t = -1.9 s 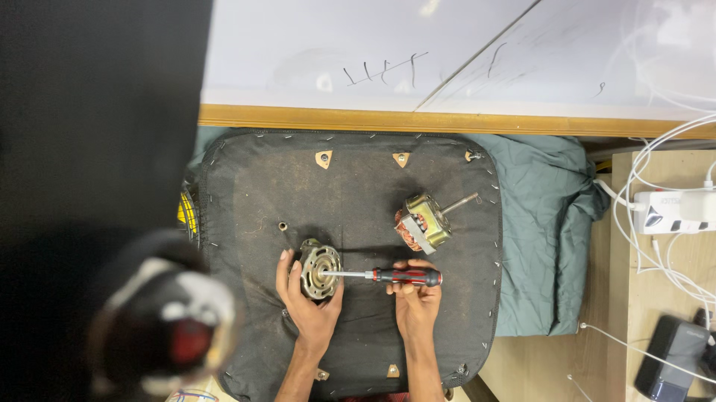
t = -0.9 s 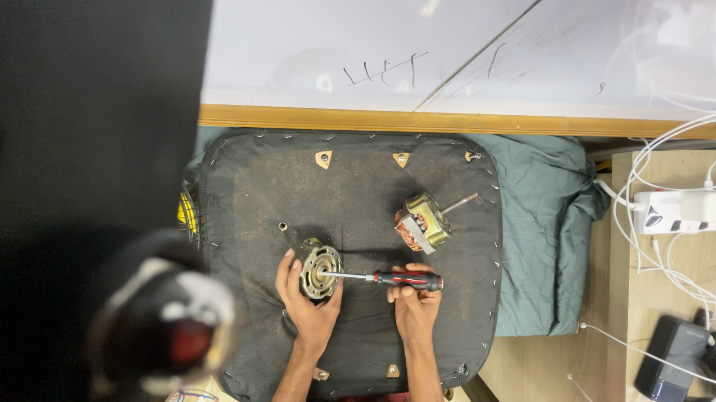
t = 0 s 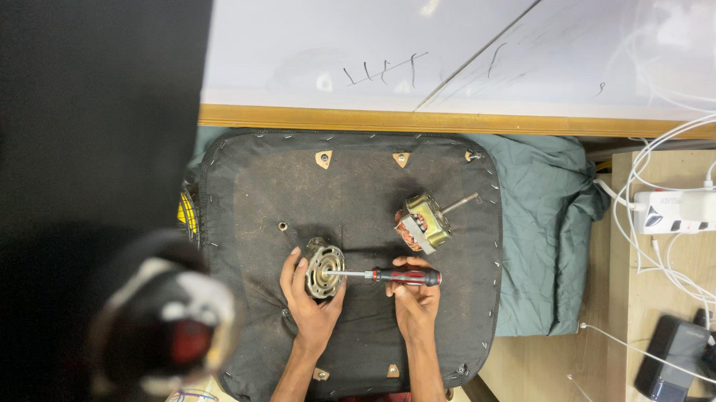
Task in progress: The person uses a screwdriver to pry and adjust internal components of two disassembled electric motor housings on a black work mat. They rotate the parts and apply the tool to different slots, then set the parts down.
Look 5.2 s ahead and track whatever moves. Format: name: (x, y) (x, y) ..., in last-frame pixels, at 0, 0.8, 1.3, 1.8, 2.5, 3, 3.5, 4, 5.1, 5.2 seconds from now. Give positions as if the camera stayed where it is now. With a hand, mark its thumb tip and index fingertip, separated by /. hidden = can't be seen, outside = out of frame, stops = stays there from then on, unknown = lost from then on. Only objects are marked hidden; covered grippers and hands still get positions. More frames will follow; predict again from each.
red and black screwdriver: (390, 275) (389, 277) (409, 289) (418, 298) (420, 301) (422, 303) (425, 298) (430, 297) (391, 305) (383, 308)
slotted metal motor end cover: (324, 271) (324, 269) (317, 267) (297, 223) stops
motor with shaft and copper windings: (424, 223) (424, 223) (424, 223) (424, 223) (428, 223) (372, 244) (357, 253) stops
left hand: (342, 276)/(304, 260) (343, 276)/(302, 257) (343, 273)/(289, 254) (331, 246)/(276, 217) (434, 246)/(437, 206) (384, 265)/(367, 236) (376, 278)/(346, 245) (373, 287)/(349, 249) (371, 282)/(346, 231) (371, 281)/(345, 231)
right hand: (401, 288)/(411, 264) (396, 290)/(408, 267) (429, 287)/(426, 282) (436, 292)/(435, 288) (430, 292)/(430, 290) (438, 291)/(435, 291) (447, 289)/(440, 286) (455, 295)/(446, 286) (399, 295)/(397, 295) (390, 297)/(390, 296)

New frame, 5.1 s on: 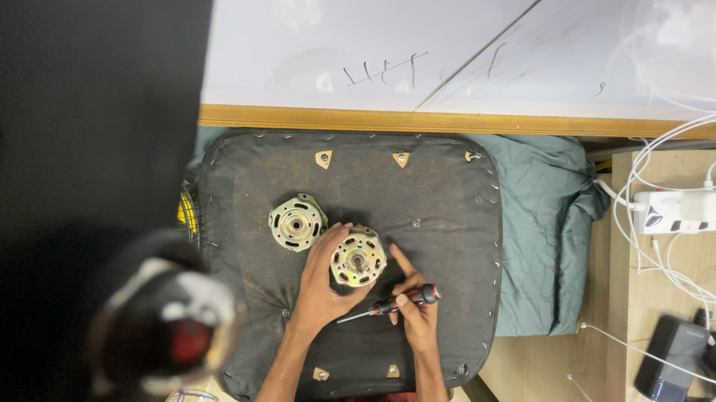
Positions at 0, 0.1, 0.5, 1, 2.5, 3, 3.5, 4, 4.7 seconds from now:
red and black screwdriver: (392, 305) (384, 307) (389, 308) (387, 309) (426, 298) (434, 293) (433, 301) (435, 293) (438, 293)
right hand: (400, 294)/(398, 294) (391, 296)/(391, 295) (394, 296)/(394, 292) (393, 297)/(393, 296) (411, 308)/(436, 287) (421, 307)/(454, 278) (419, 307)/(444, 282) (419, 299)/(451, 277) (417, 297)/(453, 275)

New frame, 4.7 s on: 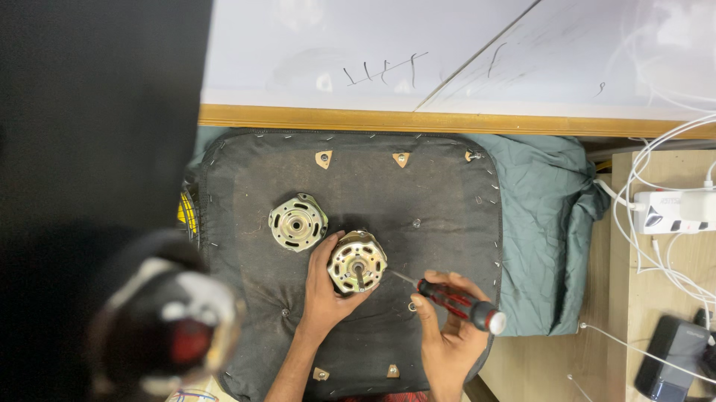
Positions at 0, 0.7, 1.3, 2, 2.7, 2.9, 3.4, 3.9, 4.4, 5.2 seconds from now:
red and black screwdriver: (437, 294) (446, 278) (441, 283) (425, 288) (431, 283) stops
left hand: (375, 285)/(336, 236) (374, 285)/(336, 236) (371, 284)/(334, 237) (360, 270)/(318, 237) stops
right hand: (416, 298)/(452, 276) (423, 289)/(460, 263) (423, 285)/(447, 263) (412, 293)/(436, 272) (418, 289)/(447, 268) (418, 290)/(446, 267) (414, 292)/(449, 267) (417, 290)/(449, 264) (422, 291)/(452, 266) (414, 289)/(447, 266)

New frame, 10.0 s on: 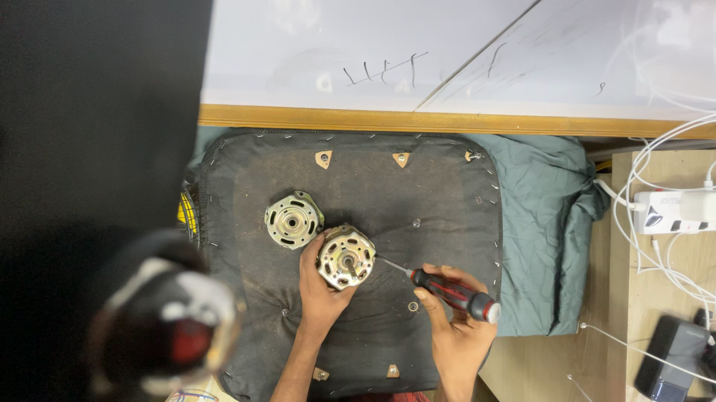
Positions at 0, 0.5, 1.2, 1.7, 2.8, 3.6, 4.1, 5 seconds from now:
red and black screwdriver: (432, 284) (432, 282) (434, 289) (431, 296) (387, 275) (438, 280) (408, 320) (391, 316)
left hand: (360, 273)/(321, 236) (361, 273)/(321, 236) (360, 273)/(321, 236) (359, 273)/(319, 237) (365, 279)/(319, 241) (363, 284)/(318, 246) (371, 287)/(318, 244) (361, 285)/(317, 243)
right hand: (419, 290)/(447, 267) (418, 295)/(448, 268) (419, 295)/(439, 274) (415, 286)/(423, 280) (363, 265)/(369, 262) (427, 288)/(443, 266) (410, 335)/(431, 305) (367, 319)/(397, 296)

